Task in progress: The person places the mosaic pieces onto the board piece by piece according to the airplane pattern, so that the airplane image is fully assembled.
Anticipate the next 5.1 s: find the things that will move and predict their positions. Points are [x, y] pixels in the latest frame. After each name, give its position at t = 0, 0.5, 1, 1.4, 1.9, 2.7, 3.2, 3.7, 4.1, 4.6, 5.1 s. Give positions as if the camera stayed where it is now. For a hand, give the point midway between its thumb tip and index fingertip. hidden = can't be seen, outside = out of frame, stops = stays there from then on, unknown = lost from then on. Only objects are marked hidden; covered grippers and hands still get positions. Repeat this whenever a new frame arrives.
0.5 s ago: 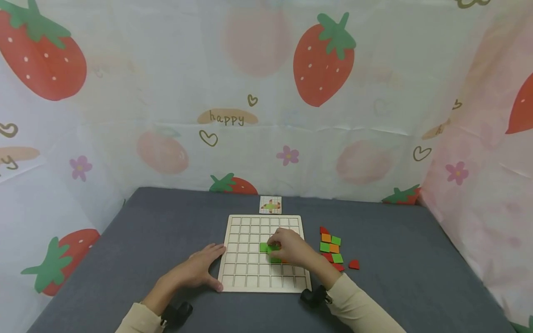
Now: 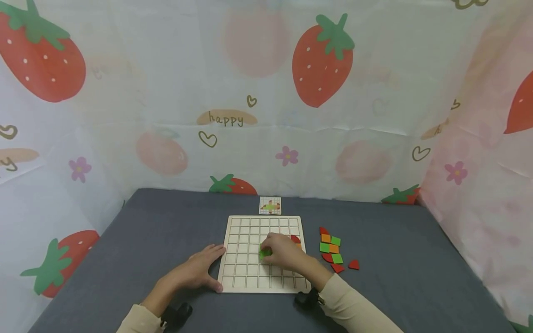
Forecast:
green square tile: [336, 240] [336, 240] [336, 240] [336, 240] [335, 240] [335, 240] [335, 240] [336, 240] [335, 241] [335, 241] [314, 236]
right hand: [259, 251] [259, 252] [264, 249] [281, 239] [307, 230] [323, 235] [325, 236] [325, 236] [326, 235] [324, 235] [305, 231]

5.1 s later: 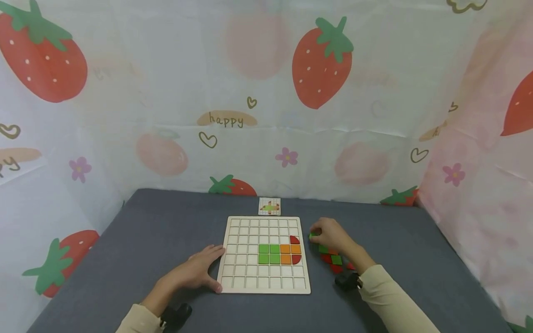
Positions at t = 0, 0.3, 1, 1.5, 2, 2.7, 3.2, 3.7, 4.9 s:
green square tile: [313, 237] [291, 235] [265, 241] [254, 243] [251, 246] stops
right hand: [304, 232] [282, 233] [258, 238] [249, 240] [247, 242] [287, 240] [314, 247] [326, 255] [328, 257]

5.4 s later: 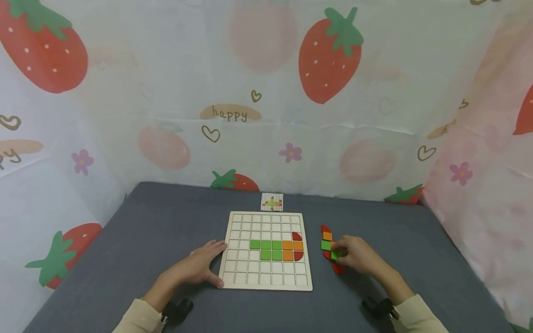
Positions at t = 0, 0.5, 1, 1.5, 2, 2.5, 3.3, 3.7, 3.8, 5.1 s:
green square tile: [336, 255] [319, 253] [300, 249] [276, 248] [260, 248] [254, 251] stops
right hand: [326, 251] [311, 248] [293, 245] [271, 242] [256, 245] [250, 248] [266, 240] [289, 236] [295, 236] [315, 240]

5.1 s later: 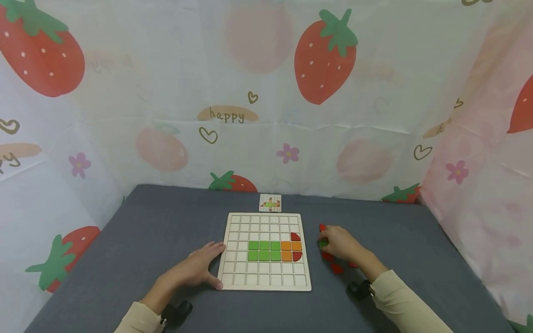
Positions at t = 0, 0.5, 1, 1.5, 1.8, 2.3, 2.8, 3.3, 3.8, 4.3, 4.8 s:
green square tile: [322, 243] [323, 243] [322, 243] [317, 241] [309, 241] [285, 243] [261, 246] [245, 248] [240, 251] stops
right hand: [314, 240] [314, 240] [312, 240] [306, 239] [298, 239] [277, 239] [255, 243] [241, 247] [237, 250] stops

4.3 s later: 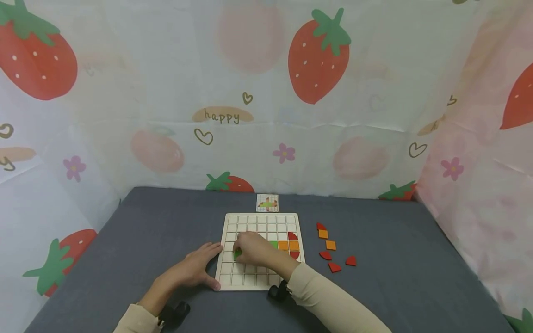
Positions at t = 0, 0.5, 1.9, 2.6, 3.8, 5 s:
red quarter-circle tile: [351, 262] [351, 262] [351, 262] hidden [350, 260] [303, 239]
right hand: [236, 251] [235, 251] [307, 239] [335, 255] [338, 257] [296, 237]

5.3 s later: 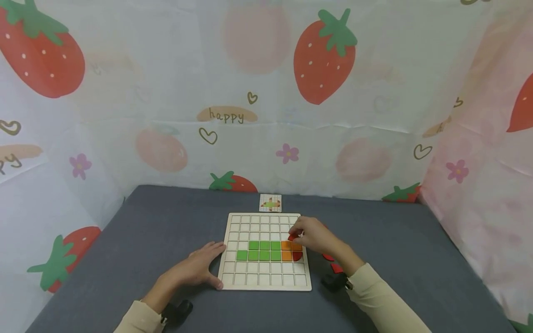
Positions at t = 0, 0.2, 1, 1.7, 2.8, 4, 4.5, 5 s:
red quarter-circle tile: [292, 237] [283, 236] [257, 237] [242, 242] stops
right hand: [286, 234] [278, 233] [252, 234] [239, 240] [270, 229] [323, 260] [325, 262] [326, 264]

